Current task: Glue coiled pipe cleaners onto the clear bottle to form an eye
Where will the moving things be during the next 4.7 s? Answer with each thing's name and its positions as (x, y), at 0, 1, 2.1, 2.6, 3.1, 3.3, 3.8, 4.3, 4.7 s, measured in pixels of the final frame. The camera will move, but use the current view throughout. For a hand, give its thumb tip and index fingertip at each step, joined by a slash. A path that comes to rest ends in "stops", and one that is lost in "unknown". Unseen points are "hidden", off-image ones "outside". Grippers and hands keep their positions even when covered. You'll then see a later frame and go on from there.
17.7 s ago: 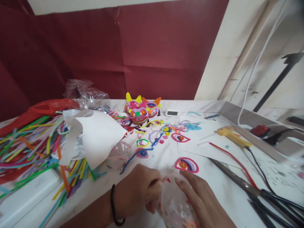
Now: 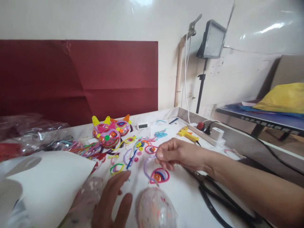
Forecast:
purple pipe cleaner: (146, 168) outside outside outside outside outside outside outside (211, 226)
left hand: (129, 192)/(130, 176) outside (176, 217)/(181, 223) (176, 210)/(178, 217) (179, 213)/(183, 218) (185, 208)/(186, 218) (176, 215)/(182, 222) (182, 213)/(187, 220) (183, 213)/(186, 215)
right hand: (154, 156)/(161, 164) (173, 227)/outside (184, 213)/(186, 227) (184, 219)/(182, 217) (187, 213)/outside (190, 212)/outside (185, 220)/(185, 225) (191, 210)/(193, 227) (185, 215)/(185, 220)

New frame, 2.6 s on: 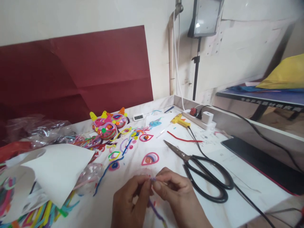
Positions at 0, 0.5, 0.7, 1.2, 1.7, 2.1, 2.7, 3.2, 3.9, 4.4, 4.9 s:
purple pipe cleaner: (152, 196) (153, 197) (157, 194) (155, 190) (155, 194) (158, 187) (158, 186) (162, 185) (159, 179) (160, 175) (158, 177)
left hand: (151, 181)/(153, 187) (153, 183)/(157, 187) (156, 179)/(158, 186) (150, 184)/(155, 189) (154, 182)/(158, 187) (155, 183)/(158, 184) (154, 185)/(157, 190) (161, 180)/(162, 186) (154, 178)/(156, 184) (156, 175)/(159, 184) (153, 177)/(158, 181)
right hand: (153, 186)/(154, 185) (158, 183)/(166, 197) (158, 181)/(162, 193) (156, 187)/(156, 190) (160, 180)/(161, 192) (156, 184)/(158, 188) (161, 183)/(162, 192) (162, 180)/(164, 184) (159, 180)/(161, 188) (158, 178)/(160, 182) (159, 178)/(160, 185)

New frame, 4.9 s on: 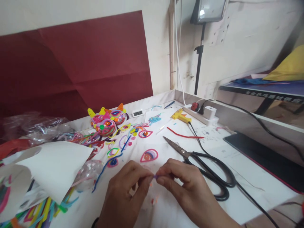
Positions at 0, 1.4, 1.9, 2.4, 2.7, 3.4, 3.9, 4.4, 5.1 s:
purple pipe cleaner: (155, 177) (156, 176) (154, 180) (157, 175) (156, 179) (158, 174) (157, 178) (157, 177) (159, 185)
left hand: (150, 176)/(155, 181) (151, 177)/(154, 184) (148, 178)/(153, 186) (152, 175)/(154, 183) (148, 177)/(154, 184) (153, 178)/(157, 183) (151, 178)/(156, 184) (152, 176)/(154, 187) (157, 181)/(157, 192)
right hand: (156, 177)/(157, 184) (155, 175)/(156, 180) (156, 180)/(157, 188) (156, 174)/(157, 180) (153, 179)/(152, 184) (157, 176)/(156, 179) (157, 175)/(155, 181) (157, 175)/(156, 178) (157, 182)/(162, 188)

